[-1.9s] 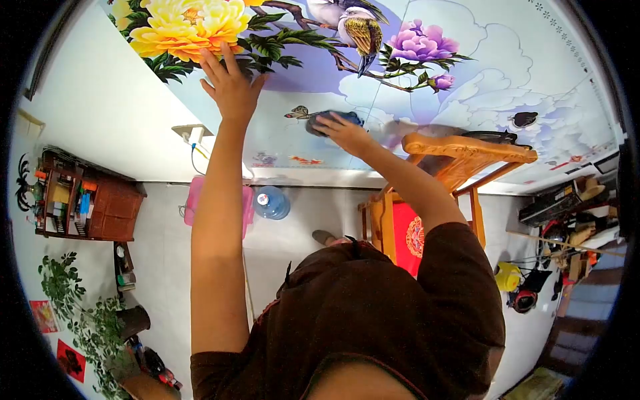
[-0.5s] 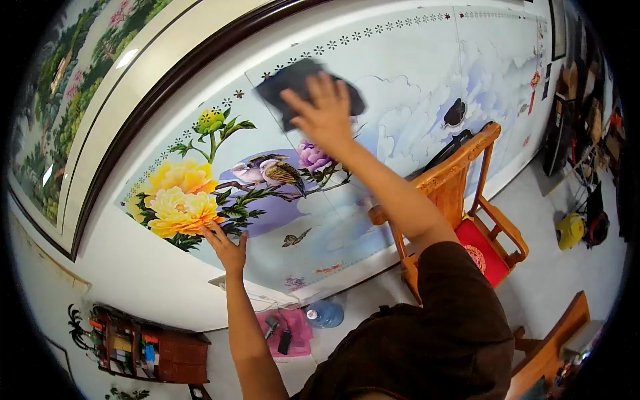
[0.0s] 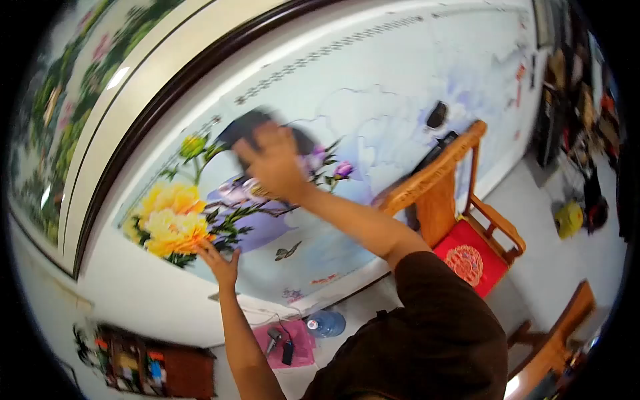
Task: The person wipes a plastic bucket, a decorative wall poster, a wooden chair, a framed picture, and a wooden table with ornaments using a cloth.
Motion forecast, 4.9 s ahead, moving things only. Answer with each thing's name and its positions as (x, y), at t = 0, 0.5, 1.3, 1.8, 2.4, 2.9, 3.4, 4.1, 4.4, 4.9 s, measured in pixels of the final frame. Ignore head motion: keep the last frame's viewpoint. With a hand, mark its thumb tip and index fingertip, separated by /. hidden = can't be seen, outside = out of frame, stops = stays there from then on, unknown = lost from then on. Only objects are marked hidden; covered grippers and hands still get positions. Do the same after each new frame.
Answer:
dark gray cleaning cloth: (262, 138) (277, 123) (210, 214) (292, 165) (173, 225) (265, 275) outside outside outside outside
left hand: (238, 251)/(201, 239) (236, 253)/(202, 238) (234, 253)/(202, 239) (235, 253)/(202, 238) (211, 256)/(187, 255) (260, 328)/(247, 325) outside outside outside outside
right hand: (252, 169)/(242, 145) (258, 149)/(257, 119) (221, 231)/(202, 230) (290, 190)/(272, 176) (180, 240)/(166, 239) (273, 280)/(268, 282) (317, 390)/outside outside outside outside

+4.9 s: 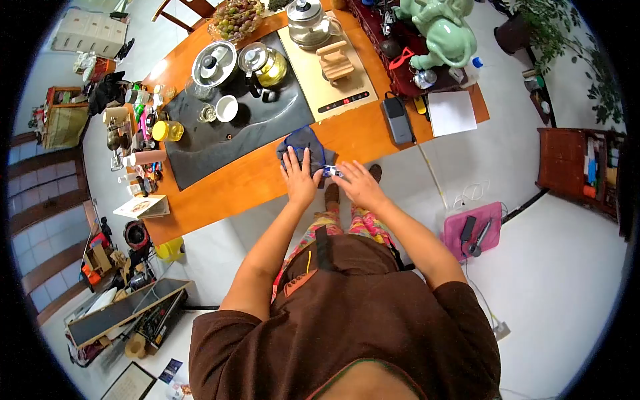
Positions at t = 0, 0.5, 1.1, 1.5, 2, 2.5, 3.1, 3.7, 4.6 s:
dark gray cleaning cloth: (304, 152) (297, 100) (281, 134) (313, 156) (348, 133) (223, 171) (267, 123) (197, 159) (193, 151)
left hand: (320, 170)/(306, 149) (306, 113)/(294, 95) (285, 154)/(274, 129) (316, 181)/(319, 155) (346, 155)/(353, 134) (232, 186)/(225, 168) (273, 134)/(268, 117) (204, 169)/(197, 156) (200, 153)/(195, 150)
right hand: (347, 186)/(336, 176) (353, 175)/(340, 148) (350, 171)/(338, 147) (352, 171)/(341, 145) (350, 170)/(355, 146) (350, 181)/(352, 152) (350, 182)/(351, 152) (350, 181)/(353, 153) (325, 172)/(321, 149)

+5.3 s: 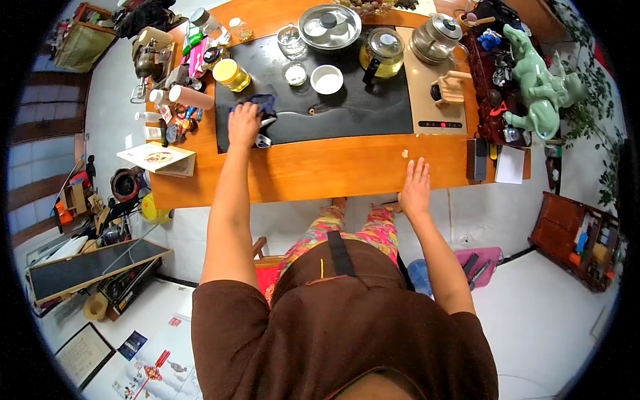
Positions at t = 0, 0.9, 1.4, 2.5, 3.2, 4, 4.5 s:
dark gray cleaning cloth: (256, 110) (310, 149) (301, 156) (432, 177) (436, 158) (446, 189) (470, 184)
left hand: (260, 115)/(255, 107) (307, 161)/(314, 146) (303, 175)/(311, 155) (417, 167)/(420, 169) (406, 163)/(402, 154) (428, 189)/(448, 173) (427, 189)/(448, 173)
right hand: (407, 186)/(413, 161) (406, 185)/(413, 161) (406, 185)/(414, 162) (435, 203)/(455, 183) (426, 171)/(432, 159) (447, 194)/(450, 186) (477, 188)/(476, 182)

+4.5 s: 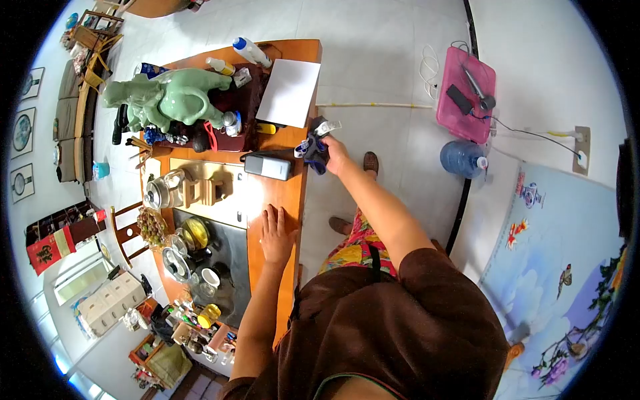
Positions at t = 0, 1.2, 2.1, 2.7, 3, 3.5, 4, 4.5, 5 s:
dark gray cleaning cloth: (315, 148) (407, 129) hidden hidden hidden hidden hidden hidden hidden
left hand: (294, 232)/(280, 208) (290, 239)/(280, 209) (414, 193)/(417, 172) (558, 199)/(562, 189) (574, 193)/(576, 189) (586, 157)/(587, 153) (552, 85)/(550, 83) unknown
right hand: (321, 138)/(316, 135) (408, 121)/(402, 117) unknown

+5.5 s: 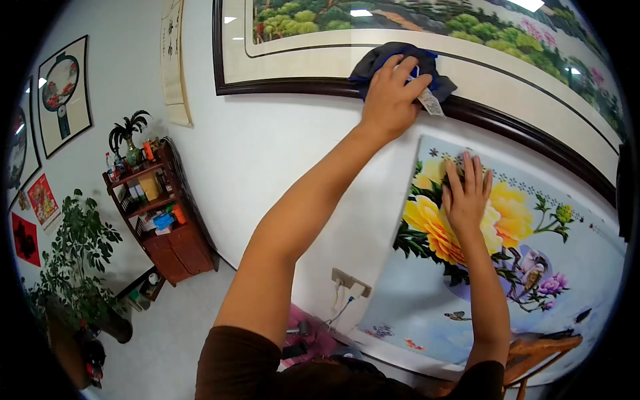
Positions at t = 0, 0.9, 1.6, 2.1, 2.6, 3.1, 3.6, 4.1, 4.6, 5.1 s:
dark gray cleaning cloth: (402, 72) (250, 65) (251, 41) (229, 83) (408, 91) (332, 77) (399, 257) (456, 193) (461, 325) (564, 265)
left hand: (415, 94)/(429, 78) (263, 55)/(254, 53) (250, 47)/(246, 38) (236, 78)/(231, 79) (433, 112)/(436, 100) (345, 87)/(341, 74) (401, 271)/(411, 264) (461, 210)/(480, 200) (454, 328)/(461, 322) (479, 276)/(491, 255)
right hand: (449, 184)/(450, 162) (441, 191)/(441, 168) (442, 190)/(441, 169) (443, 188)/(441, 167) (447, 189)/(440, 168) (450, 258)/(447, 237) (445, 315)/(444, 300) (425, 354)/(427, 343) (468, 337)/(463, 328) (552, 272)/(570, 262)

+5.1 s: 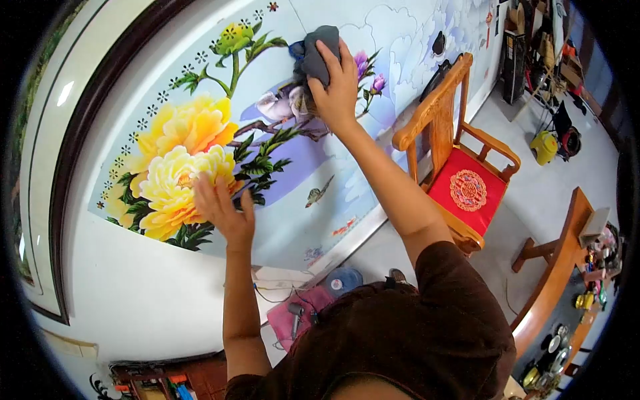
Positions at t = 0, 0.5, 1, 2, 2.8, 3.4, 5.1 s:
dark gray cleaning cloth: (318, 56) (247, 117) (310, 111) (296, 17) hidden hidden hidden
left hand: (247, 190)/(218, 175) (239, 187)/(212, 170) (239, 180)/(212, 166) (242, 180)/(212, 168) (107, 187)/(74, 179) (93, 197)/(53, 179) unknown
right hand: (314, 78)/(321, 45) (267, 132)/(241, 129) (318, 132)/(303, 113) (297, 46)/(286, 10) unknown

